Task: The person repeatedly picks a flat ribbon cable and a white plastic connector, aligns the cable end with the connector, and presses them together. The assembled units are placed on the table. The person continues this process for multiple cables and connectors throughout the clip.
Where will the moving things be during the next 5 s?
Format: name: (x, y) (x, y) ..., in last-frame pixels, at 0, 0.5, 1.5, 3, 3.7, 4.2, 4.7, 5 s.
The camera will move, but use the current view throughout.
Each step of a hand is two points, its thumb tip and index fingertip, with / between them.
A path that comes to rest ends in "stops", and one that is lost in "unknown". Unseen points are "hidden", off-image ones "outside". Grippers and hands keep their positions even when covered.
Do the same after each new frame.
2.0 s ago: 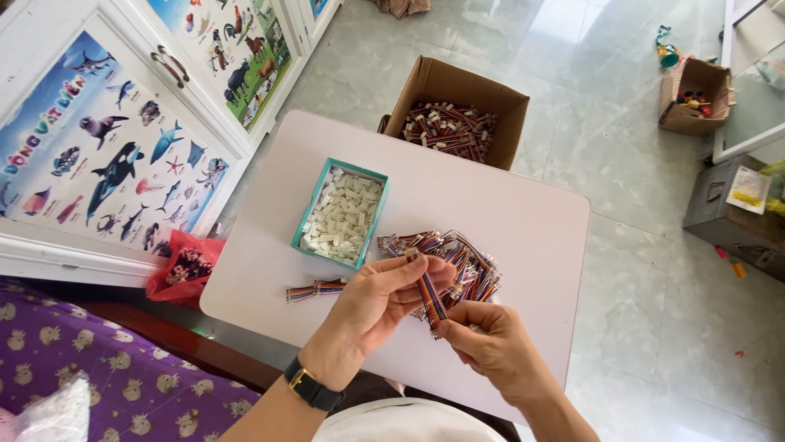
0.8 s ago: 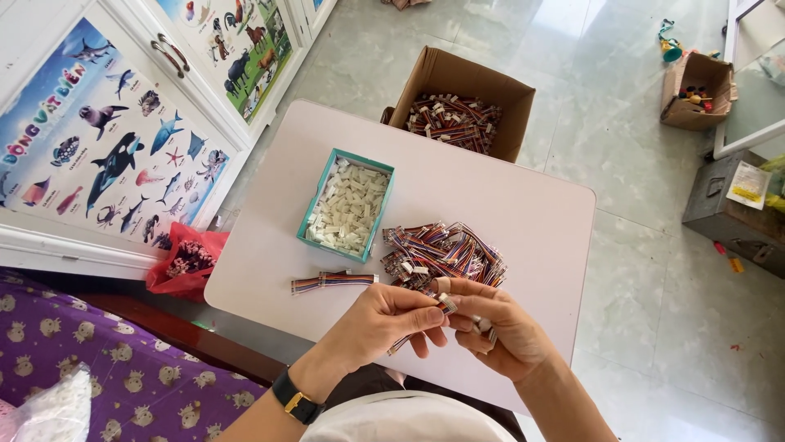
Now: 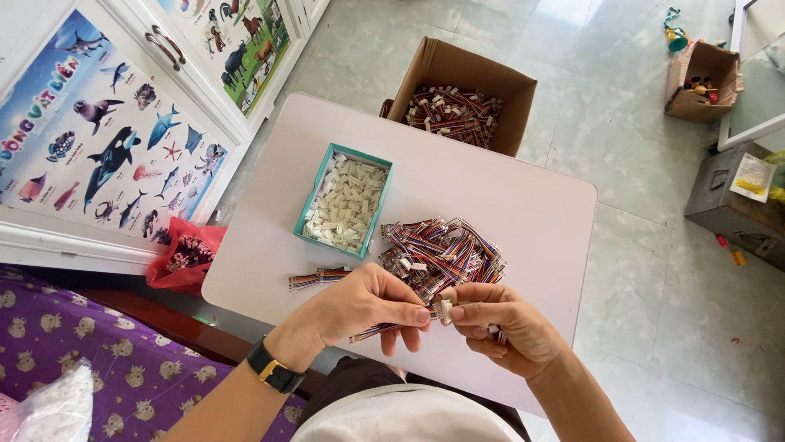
multicolored ribbon cable: (392, 325) (395, 323) (394, 310) (396, 294) (334, 260) stops
white plastic connector: (445, 312) (445, 312) (436, 300) (431, 294) hidden hidden (365, 271) (365, 271)
multicolored ribbon cable: hidden hidden hidden hidden (477, 236) (473, 223) (456, 243) (450, 248)
left hand: (427, 320)/(429, 326) (430, 319)/(427, 328) (426, 310)/(417, 327) (416, 303)/(419, 287) (371, 287)/(374, 273) (408, 285)/(411, 283) (471, 267)/(481, 263) (460, 261)/(478, 257)
right hand: (456, 313)/(444, 297) (457, 312)/(443, 295) (441, 302)/(438, 290) (436, 298)/(432, 289) (502, 258)/(501, 258) (493, 235)/(493, 238) (484, 275)/(477, 277) (473, 278)/(465, 280)

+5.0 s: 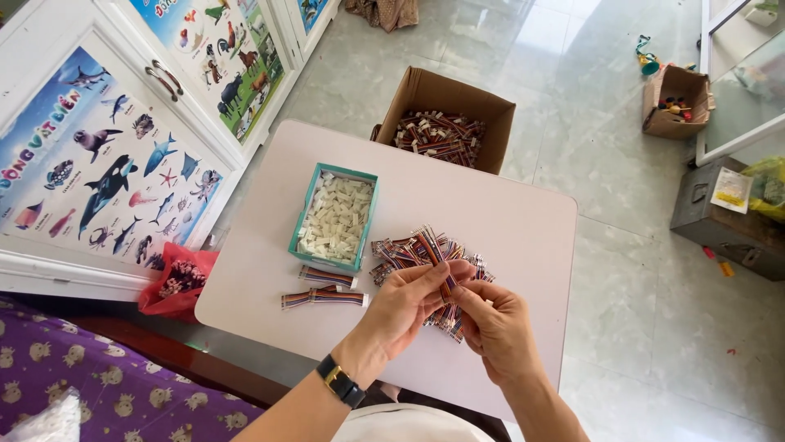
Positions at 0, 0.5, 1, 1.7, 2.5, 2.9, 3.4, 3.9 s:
multicolored ribbon cable: (439, 262) (420, 309) (411, 332) (400, 342) (400, 351) (385, 362) (392, 355) (395, 344)
white plastic connector: hidden hidden hidden (435, 313) (439, 343) (435, 345) (436, 340) (433, 332)
left hand: (448, 273)/(466, 269) (431, 281)/(451, 286) (437, 307)/(450, 309) (430, 330)/(435, 338) (433, 353)/(435, 369) (424, 361)/(423, 374) (426, 360)/(426, 366) (424, 349)/(425, 361)
right hand: (463, 290)/(455, 293) (470, 299)/(453, 298) (450, 283)/(439, 288) (463, 300)/(450, 300) (443, 343)/(434, 333) (443, 345)/(435, 332) (447, 338)/(439, 325) (440, 332)/(434, 321)

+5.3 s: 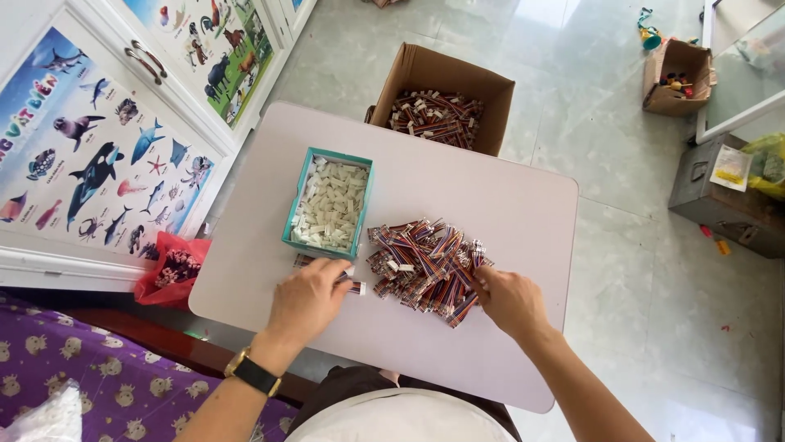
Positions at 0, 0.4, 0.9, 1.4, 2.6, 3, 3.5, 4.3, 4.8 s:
multicolored ribbon cable: (467, 277) (469, 290) (435, 282) (417, 304) (410, 328) (405, 340) (405, 354) (385, 349) (378, 344)
white plastic connector: hidden hidden hidden hidden (438, 302) (440, 316) (441, 329) (435, 326) (430, 327)
left hand: (349, 285)/(350, 270) (451, 293)/(465, 288) (435, 287)/(428, 242) (422, 279)/(438, 272) (432, 321)/(436, 332) (432, 338)/(429, 356) (432, 356)/(428, 367) (422, 342)/(420, 354) (415, 336)/(415, 347)
right hand: (474, 287)/(477, 278) (489, 298)/(486, 302) (466, 298)/(442, 309) (431, 336)/(419, 341) (449, 294)/(436, 291) (452, 311)/(434, 302) (450, 331)/(438, 318) (449, 323)/(436, 309) (445, 324)/(432, 313)

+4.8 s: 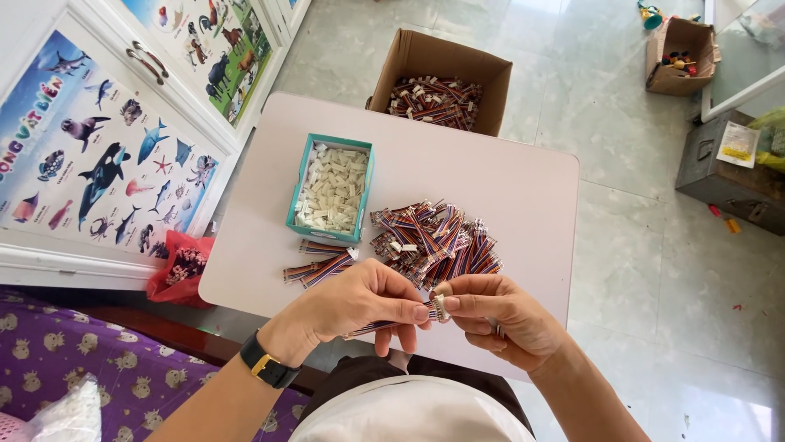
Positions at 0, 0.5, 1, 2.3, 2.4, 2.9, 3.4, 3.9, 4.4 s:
multicolored ribbon cable: (388, 323) (380, 322) (385, 321) (394, 260) (379, 265) (338, 272) (338, 272) hidden hidden
white plastic connector: (439, 308) (432, 312) (432, 305) (423, 261) (404, 267) hidden hidden hidden hidden
multicolored ribbon cable: hidden hidden hidden hidden hidden (435, 260) (442, 230) (428, 188) (423, 243)
left hand: (425, 315)/(425, 327) (415, 313)/(420, 325) (421, 320)/(420, 328) (414, 269)/(408, 282) (392, 268)/(389, 280) (418, 270)/(409, 284) (439, 241)/(442, 244) (439, 191)/(447, 192) (437, 213)/(445, 218)
right hand: (453, 305)/(441, 295) (445, 312)/(433, 301) (443, 305)/(436, 296) (433, 263)/(429, 259) (446, 254)/(442, 258) (446, 271)/(450, 282) (466, 243)/(444, 259) (440, 222)/(433, 231) (454, 191)/(446, 213)

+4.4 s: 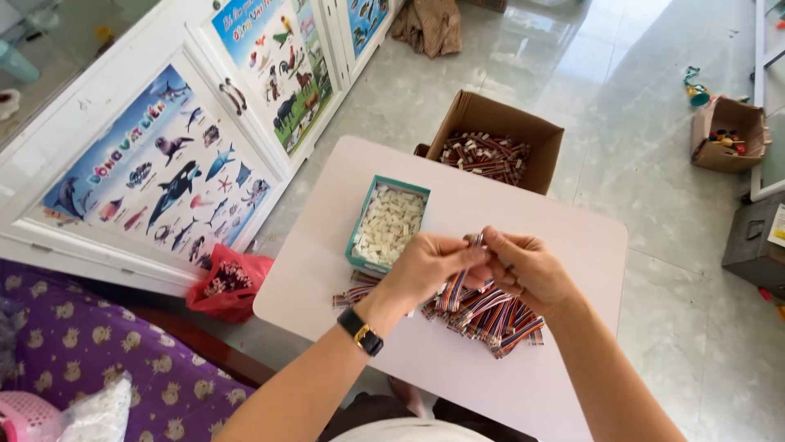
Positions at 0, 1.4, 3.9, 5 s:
left hand: (477, 248)/(483, 253) (473, 269)/(474, 274) (433, 157)/(440, 122) (471, 263)/(468, 270)
right hand: (491, 229)/(482, 249) (497, 241)/(485, 241) (649, 157)/(643, 171) (468, 275)/(461, 273)

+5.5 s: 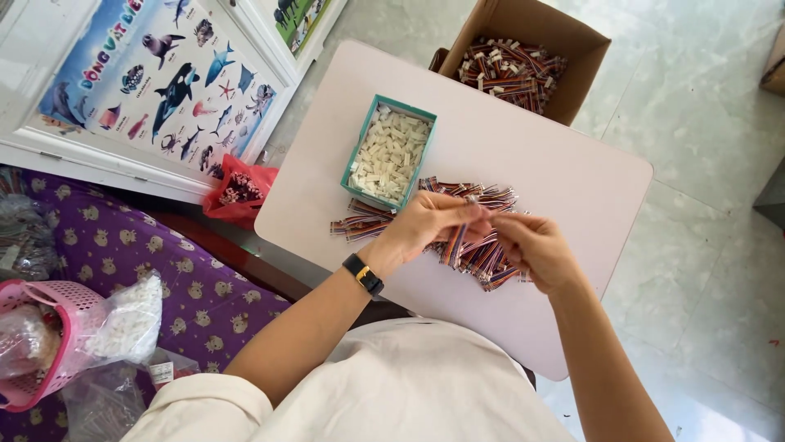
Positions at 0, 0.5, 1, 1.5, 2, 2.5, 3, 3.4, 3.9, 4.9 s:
multicolored ribbon cable: (459, 233) (457, 241) (453, 243) (455, 226) (449, 239) (446, 245) (444, 250) (438, 253) (436, 245) (433, 238)
white plastic connector: hidden hidden hidden (481, 206) (476, 225) (474, 227) (473, 231) (475, 237) (475, 234) (472, 226)
left hand: (477, 206)/(486, 208) (475, 225)/(484, 223) (470, 228)/(480, 226) (468, 212)/(476, 216) (464, 229)/(472, 229) (466, 234)/(472, 232) (466, 240)/(472, 239) (466, 247)/(468, 249) (466, 239)/(467, 242) (464, 236)/(465, 237)
right hand: (494, 225)/(483, 223) (484, 204)/(478, 204) (464, 212)/(466, 210) (492, 193)/(481, 193) (489, 222)/(477, 216) (481, 232)/(475, 216) (483, 233)/(473, 226) (486, 239)/(478, 226) (491, 234)/(482, 220) (482, 228)/(478, 217)

